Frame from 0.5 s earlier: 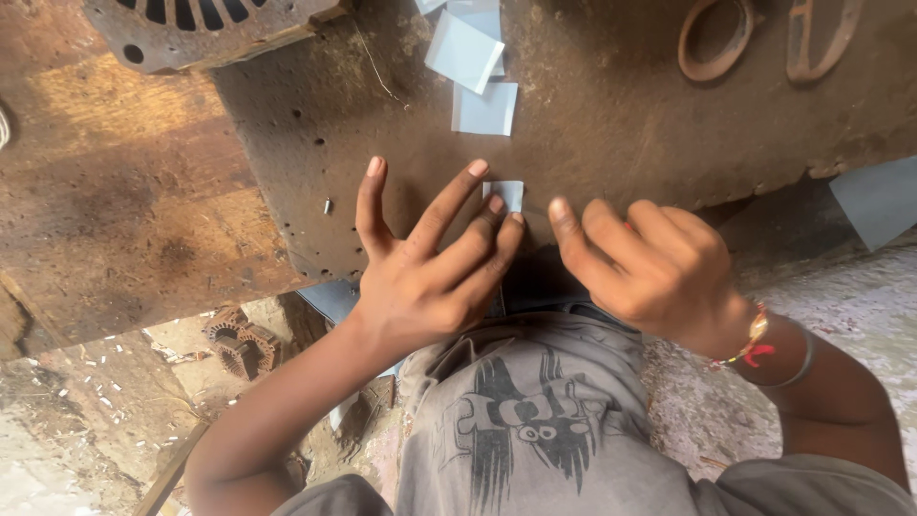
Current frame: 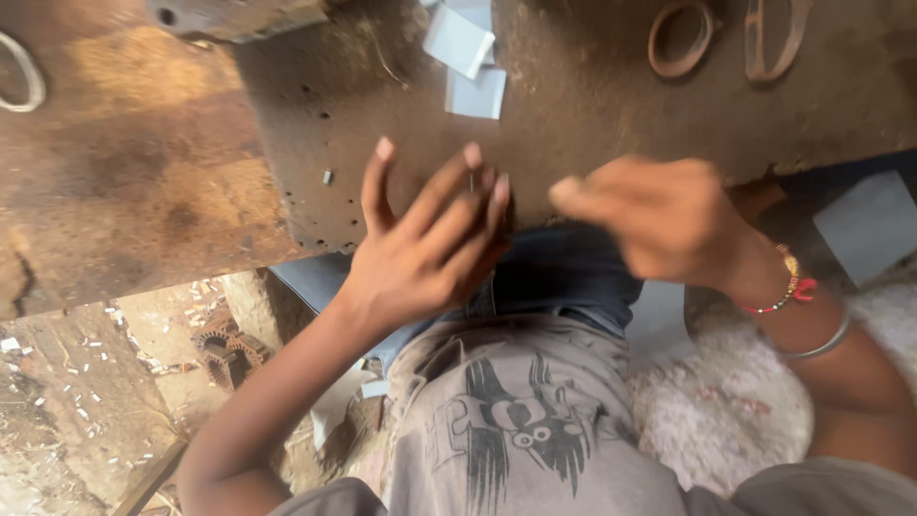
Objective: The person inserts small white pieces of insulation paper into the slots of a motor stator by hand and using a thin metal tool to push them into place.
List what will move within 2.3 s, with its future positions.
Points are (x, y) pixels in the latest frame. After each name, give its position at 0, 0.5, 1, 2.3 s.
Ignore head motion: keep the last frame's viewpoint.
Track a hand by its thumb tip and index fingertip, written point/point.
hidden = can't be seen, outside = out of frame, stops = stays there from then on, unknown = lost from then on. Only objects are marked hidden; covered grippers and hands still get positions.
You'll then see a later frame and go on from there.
small white insulation paper piece: (474, 93) (474, 93) (474, 93) (455, 184)
thin metal tool with red handle: hidden (649, 158) (651, 158) (502, 207)
right hand: (606, 192)/(578, 185) (658, 157)/(650, 139) (659, 155)/(653, 138) (541, 219)/(536, 208)

